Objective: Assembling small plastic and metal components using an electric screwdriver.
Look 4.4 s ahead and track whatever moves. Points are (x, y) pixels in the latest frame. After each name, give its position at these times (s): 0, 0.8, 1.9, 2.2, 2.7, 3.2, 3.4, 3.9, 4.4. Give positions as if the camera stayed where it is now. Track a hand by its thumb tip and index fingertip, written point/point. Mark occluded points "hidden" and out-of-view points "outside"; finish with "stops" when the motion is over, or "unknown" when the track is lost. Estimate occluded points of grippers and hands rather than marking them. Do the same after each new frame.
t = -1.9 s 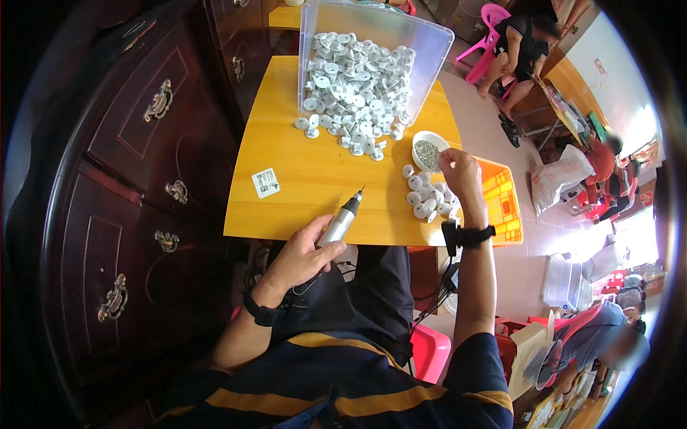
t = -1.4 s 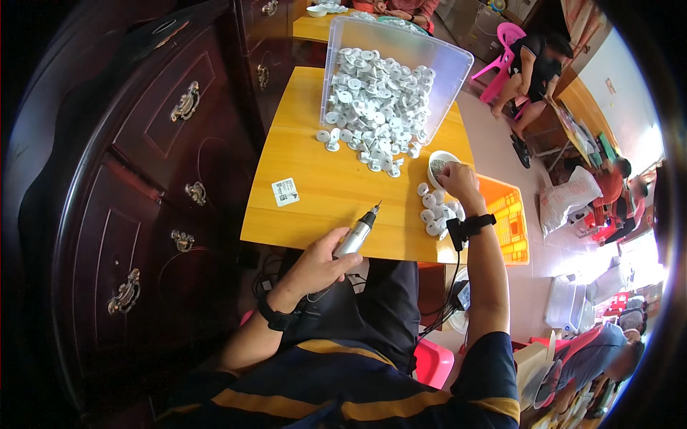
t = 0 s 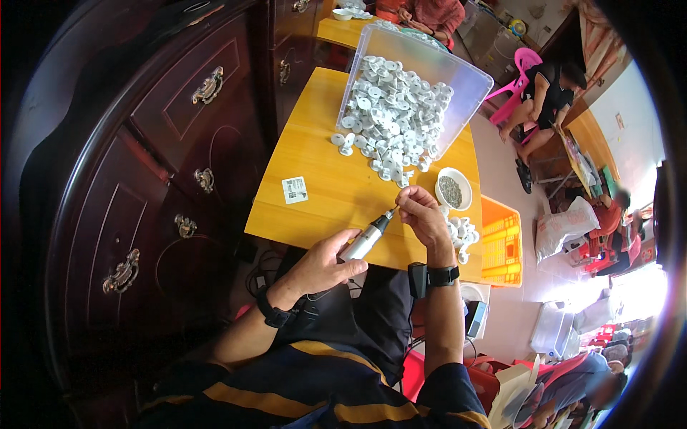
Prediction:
silver electric screwdriver: (365, 240) (370, 247) (356, 228) (357, 228) (360, 231) stops
round white plastic part: (403, 181) (403, 181) (403, 176) (406, 177) (401, 192) (391, 199) stops
left hand: (368, 265)/(363, 238) (368, 274)/(369, 239) (360, 250)/(355, 226) stops
right hand: (402, 197)/(402, 196) (412, 211)/(411, 204) (397, 175)/(405, 168) (399, 177)/(406, 172) (397, 191)/(401, 185) (388, 200)/(390, 189) stops

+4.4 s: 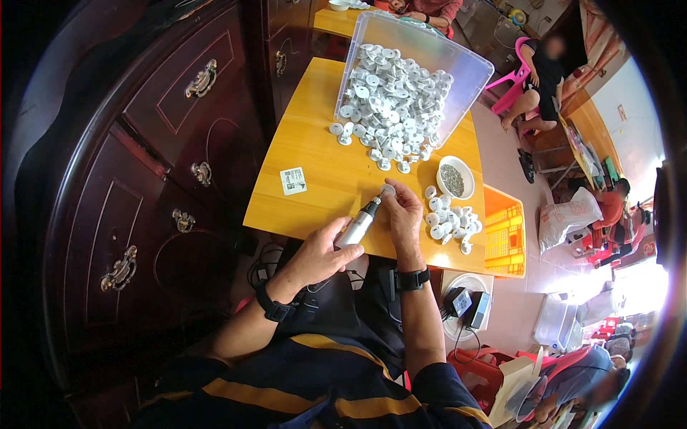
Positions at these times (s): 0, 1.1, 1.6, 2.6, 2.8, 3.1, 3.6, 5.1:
silver electric screwdriver: (357, 225) (351, 225) (345, 213) (339, 206) (338, 205) (336, 207) (336, 207) (354, 226)
round white plastic part: (388, 191) (400, 193) (407, 196) (420, 201) (420, 201) hidden hidden hidden
left hand: (363, 248)/(357, 224) (357, 244)/(354, 226) (353, 234)/(348, 214) (344, 229)/(341, 208) (343, 228)/(340, 206) (342, 228)/(338, 206) (342, 229)/(339, 207) (356, 249)/(357, 222)
right hand: (384, 192)/(386, 181) (401, 197)/(399, 188) (380, 170)/(382, 169) (370, 166)/(378, 165) (380, 162)/(384, 162) (380, 163)/(382, 164) (377, 162)/(383, 164) (393, 184)/(392, 178)

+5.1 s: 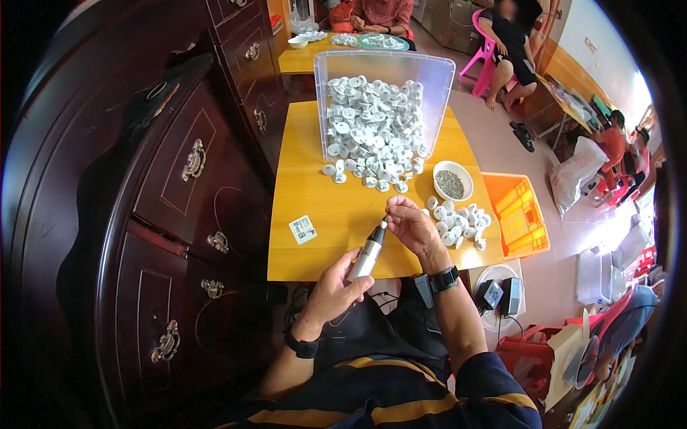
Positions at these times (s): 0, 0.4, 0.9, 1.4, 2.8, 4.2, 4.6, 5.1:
round white plastic part: hidden hidden hidden (420, 215) (396, 223) (432, 223) stops
right hand: (393, 207)/(391, 201) (395, 213)/(392, 205) (411, 210)/(410, 203) (421, 213)/(425, 207) (395, 224)/(394, 216) (434, 223)/(432, 215) (458, 215)/(456, 203) (447, 184)/(448, 181)

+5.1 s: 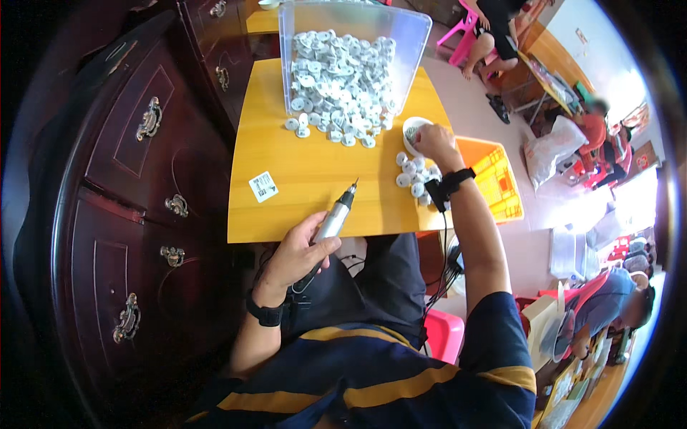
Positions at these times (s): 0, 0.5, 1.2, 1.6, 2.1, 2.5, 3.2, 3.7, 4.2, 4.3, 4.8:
silver electric screwdriver: (334, 219) (336, 219) (337, 218) (337, 218) (324, 207) (325, 209) (331, 216) stops
round white plastic part: (368, 142) (368, 142) (368, 142) (368, 142) (368, 142) (371, 148) (354, 170) (354, 172) stops
left hand: (340, 241)/(339, 217) (344, 239)/(338, 219) (347, 242)/(339, 212) (344, 242)/(340, 214) (335, 231)/(321, 203) (336, 231)/(322, 207) (341, 235)/(328, 210) (342, 238)/(326, 214) (342, 237)/(328, 213) (342, 237)/(327, 213) (338, 235)/(332, 217)
right hand: (418, 142)/(420, 140) (420, 135)/(418, 133) (371, 159)/(367, 165) (370, 162)/(366, 168) (370, 146)/(373, 135) (366, 150)/(374, 140) (354, 169)/(353, 163) (352, 169)/(352, 166) (352, 170)/(351, 166) (352, 171)/(351, 167) (356, 177)/(354, 170)

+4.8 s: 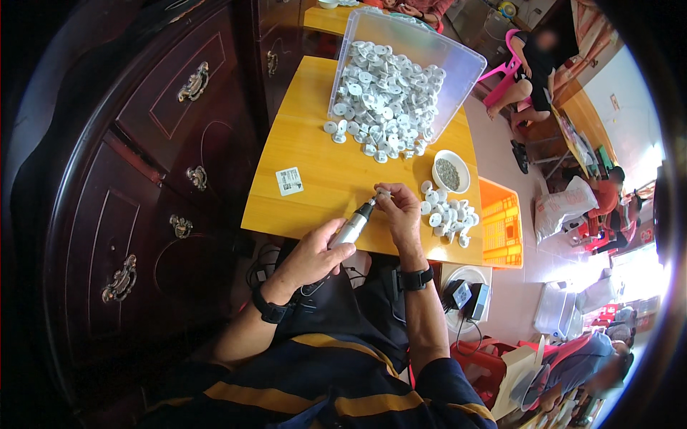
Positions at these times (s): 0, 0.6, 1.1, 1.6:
round white plastic part: (383, 193) (386, 191) (459, 204) hidden
right hand: (380, 195)/(379, 187) (383, 191)/(383, 183) (454, 203)/(456, 195) (452, 175)/(453, 172)

